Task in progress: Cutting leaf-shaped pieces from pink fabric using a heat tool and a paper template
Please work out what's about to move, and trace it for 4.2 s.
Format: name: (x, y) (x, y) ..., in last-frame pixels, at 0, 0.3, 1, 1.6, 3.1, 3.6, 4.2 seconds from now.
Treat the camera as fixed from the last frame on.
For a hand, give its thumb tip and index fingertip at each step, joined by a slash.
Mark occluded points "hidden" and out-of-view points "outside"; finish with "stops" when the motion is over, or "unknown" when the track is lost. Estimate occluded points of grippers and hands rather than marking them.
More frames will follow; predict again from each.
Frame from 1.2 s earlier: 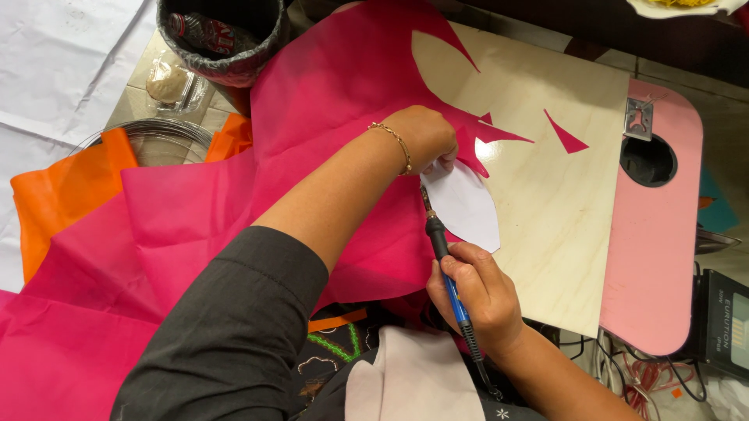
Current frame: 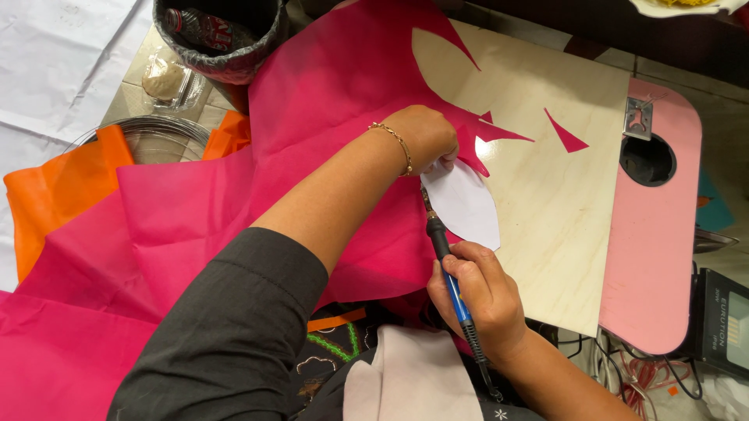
blue and black soldering iron: (449, 278) (452, 279) (456, 282) (455, 278) (470, 286) (475, 289) (485, 288)
left hand: (420, 159)/(436, 170) (420, 160)/(436, 169) (420, 162)/(438, 168) (422, 164)/(440, 170) (426, 188)/(441, 172) stops
right hand: (442, 259)/(451, 263) (443, 263)/(454, 267) (449, 265)/(458, 270) (447, 262)/(456, 264) (459, 278)/(473, 278) (465, 281)/(479, 282) (475, 284)/(489, 285)

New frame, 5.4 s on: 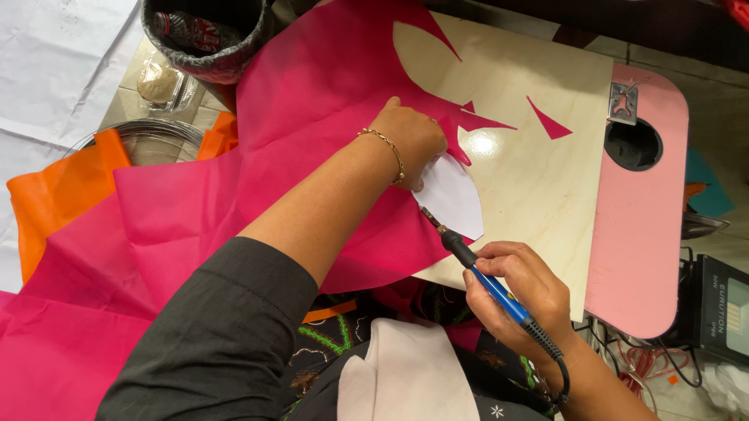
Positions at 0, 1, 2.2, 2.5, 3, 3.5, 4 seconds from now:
blue and black soldering iron: (480, 271) (489, 275) (498, 277) (502, 279) (504, 282) (510, 284) (515, 286)
left hand: (413, 181)/(423, 167) (416, 193)/(425, 164) (418, 194)/(434, 185) (420, 197)/(434, 184) stops
right hand: (469, 272)/(482, 270) (479, 275)/(491, 273) (491, 280)/(503, 278) (495, 282)/(506, 278) (495, 287)/(507, 282) (499, 289)/(513, 286) (505, 291)/(516, 287)

